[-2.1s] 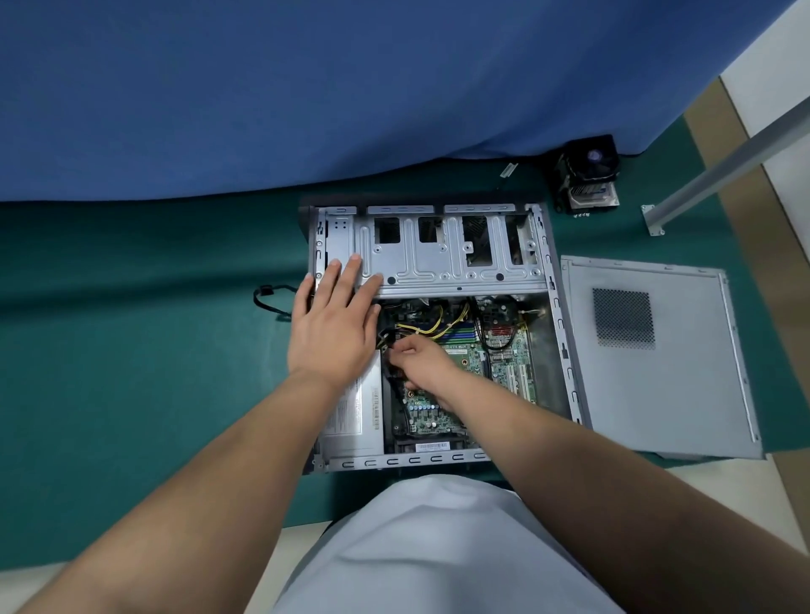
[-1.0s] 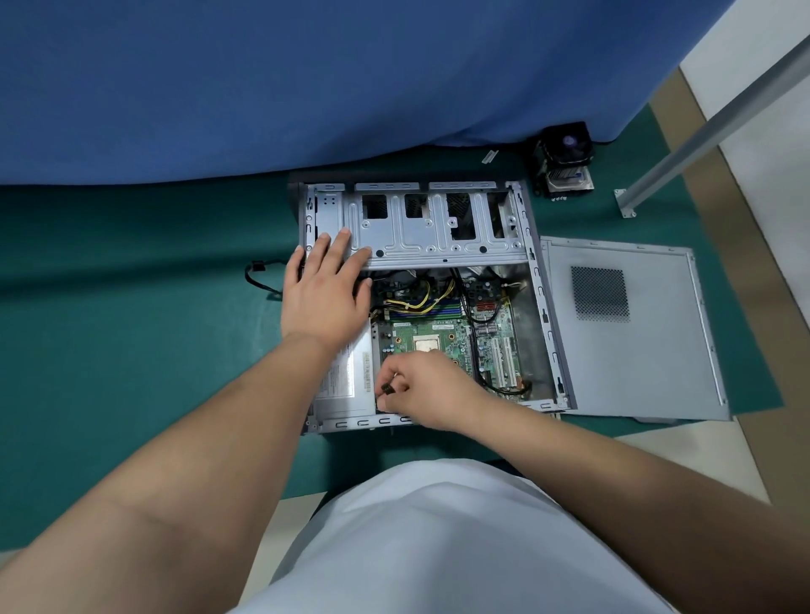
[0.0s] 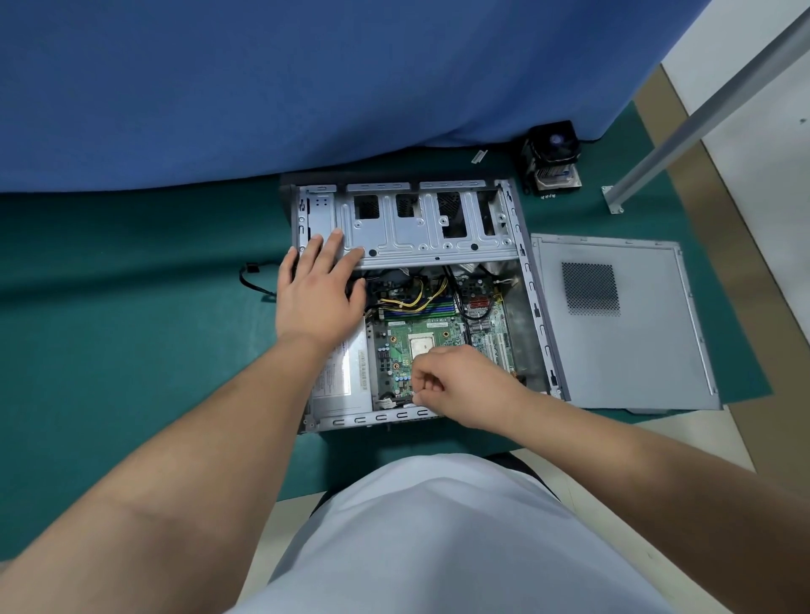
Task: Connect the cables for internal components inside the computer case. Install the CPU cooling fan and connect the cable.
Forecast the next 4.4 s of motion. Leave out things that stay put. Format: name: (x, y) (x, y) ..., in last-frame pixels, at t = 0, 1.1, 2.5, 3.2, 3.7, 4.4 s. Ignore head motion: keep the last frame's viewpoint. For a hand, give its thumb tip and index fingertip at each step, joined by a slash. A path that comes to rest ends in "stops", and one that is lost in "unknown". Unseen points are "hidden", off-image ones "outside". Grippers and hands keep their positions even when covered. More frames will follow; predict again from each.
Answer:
black CPU cooling fan: (553, 142) (553, 142) (553, 142) (555, 144) (533, 177) (431, 326)
left hand: (355, 280)/(356, 254) (356, 281)/(356, 254) (439, 193)/(430, 168) (436, 197)/(430, 170) (468, 155)/(465, 174) (439, 318)/(414, 306)
right hand: (419, 396)/(417, 392) (403, 396)/(394, 393) (550, 164)/(564, 158) (542, 145)/(561, 151) (515, 225)/(554, 217) (430, 304)/(440, 297)

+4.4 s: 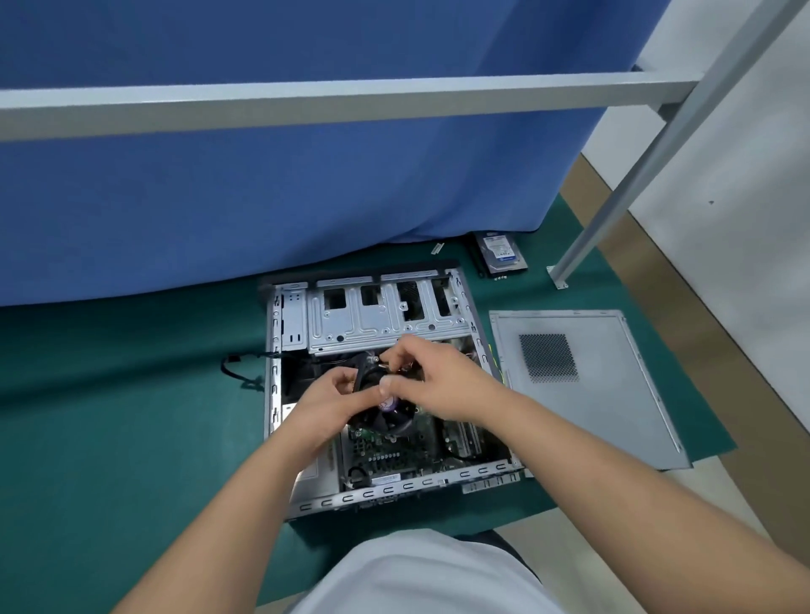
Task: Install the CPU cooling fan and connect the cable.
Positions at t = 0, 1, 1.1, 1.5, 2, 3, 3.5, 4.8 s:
black CPU cooling fan: (386, 401) (349, 338) (341, 327) (338, 315) (342, 313) (407, 373) (430, 374) (392, 422)
left hand: (393, 393)/(375, 385) (346, 328)/(340, 344) (337, 317)/(336, 334) (338, 309)/(345, 323) (340, 306)/(339, 321) (397, 352)/(389, 348) (325, 361)/(331, 358) (304, 380)/(324, 368)
right hand: (381, 382)/(391, 374) (426, 357)/(423, 358) (413, 382)/(411, 380) (352, 452)/(351, 449) (375, 397)/(386, 379) (415, 406)/(392, 343) (426, 413)/(421, 344) (394, 458)/(382, 391)

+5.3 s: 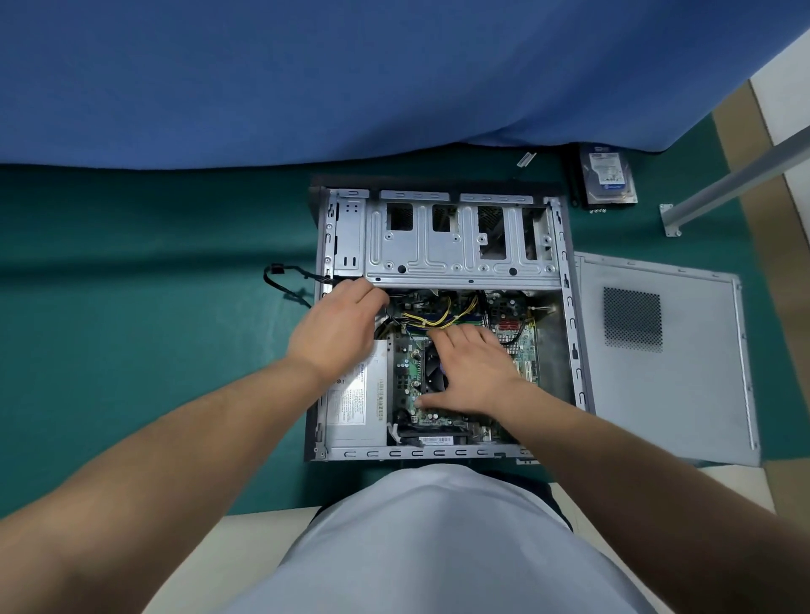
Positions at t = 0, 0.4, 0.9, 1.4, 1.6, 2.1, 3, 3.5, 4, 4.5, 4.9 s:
black CPU cooling fan: (439, 368) (433, 367) (431, 367) (444, 370) (455, 373) (458, 371) (467, 370) (465, 382) (459, 372) stops
green and yellow screwdriver: hidden hidden hidden hidden hidden (569, 309) (615, 273) (554, 347) (560, 340) (547, 336) (523, 339)
left hand: (357, 316)/(378, 304) (358, 314)/(380, 305) (355, 315)/(378, 304) (359, 314)/(385, 295) (412, 344)/(435, 321) (451, 394)/(466, 327) (478, 392)/(477, 318) (465, 363)/(469, 350) (448, 385)/(470, 357) (436, 377)/(465, 357) (444, 385)/(467, 359)
right hand: (412, 396)/(434, 331) (409, 370)/(437, 350) (416, 371)/(437, 350) (432, 368)/(447, 330) (519, 330)/(525, 311) (572, 333)/(580, 324) (626, 313)/(613, 301) (593, 326)/(587, 316) (566, 328)/(581, 311) (554, 326)/(566, 308) (525, 341)/(515, 320)

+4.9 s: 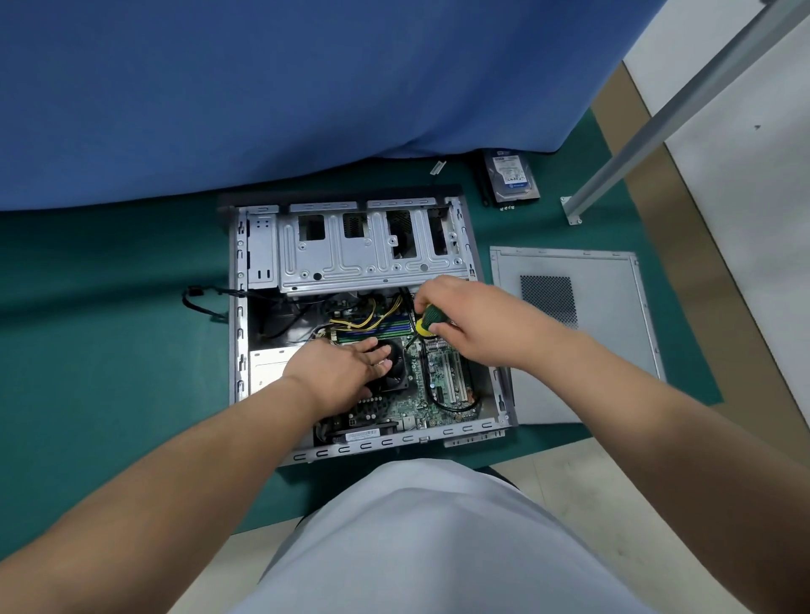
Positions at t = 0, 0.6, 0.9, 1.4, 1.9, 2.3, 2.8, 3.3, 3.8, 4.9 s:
right hand: (430, 327)/(418, 309) (417, 325)/(410, 300) (409, 305)/(447, 313) (412, 304)/(440, 308) (420, 316)/(423, 305) (435, 328)/(409, 315) (445, 314)/(433, 307) (447, 314)/(433, 308) (410, 304)/(435, 313) (420, 312)/(438, 311)

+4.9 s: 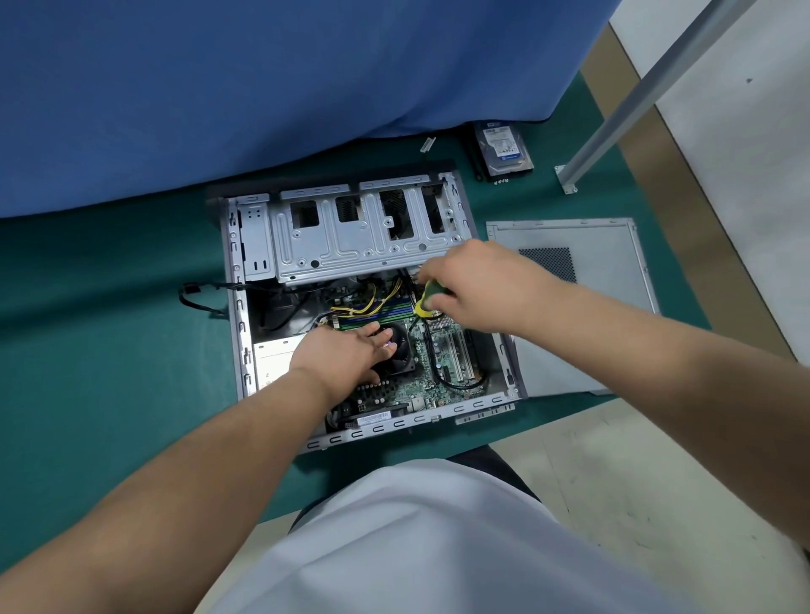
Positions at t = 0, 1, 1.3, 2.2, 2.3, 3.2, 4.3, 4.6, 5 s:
green and yellow screwdriver: (427, 305) (434, 310) (431, 306) (429, 311) (434, 299) (463, 300) (462, 316) (458, 319) (438, 352)
right hand: (423, 290)/(440, 289) (432, 306)/(432, 291) (425, 307)/(426, 277) (410, 283)/(447, 282) (407, 302)/(423, 272) (470, 291)/(488, 249) (473, 302)/(495, 260) (467, 307)/(485, 268) (452, 362)/(430, 347)

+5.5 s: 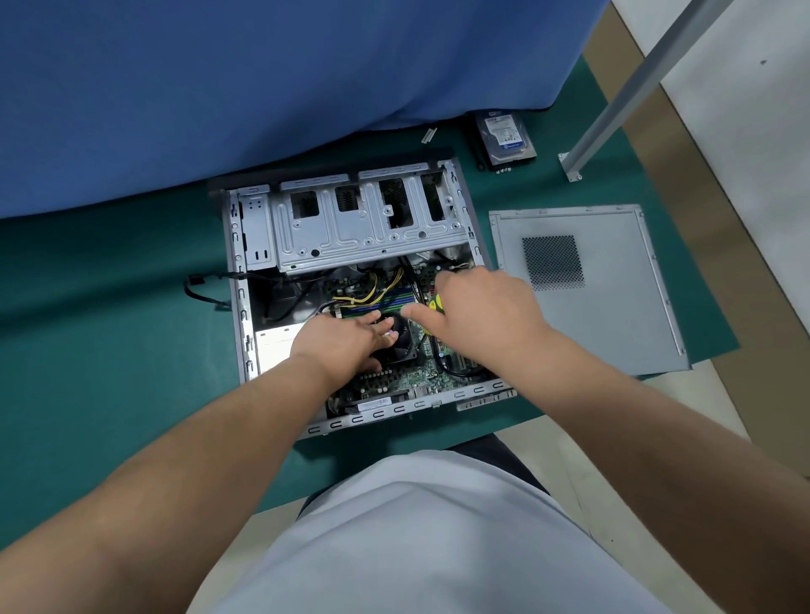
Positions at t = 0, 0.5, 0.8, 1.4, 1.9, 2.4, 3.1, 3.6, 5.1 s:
green and yellow screwdriver: (437, 306) (432, 332) (436, 334) (436, 328) (441, 330) (428, 329) stops
right hand: (408, 306)/(447, 302) (409, 309)/(461, 311) (456, 335)/(432, 324) (453, 327)/(430, 313) (452, 330)/(439, 310) (430, 333)/(421, 311) (407, 311)/(449, 303) (411, 300)/(451, 297) (417, 304)/(453, 293)

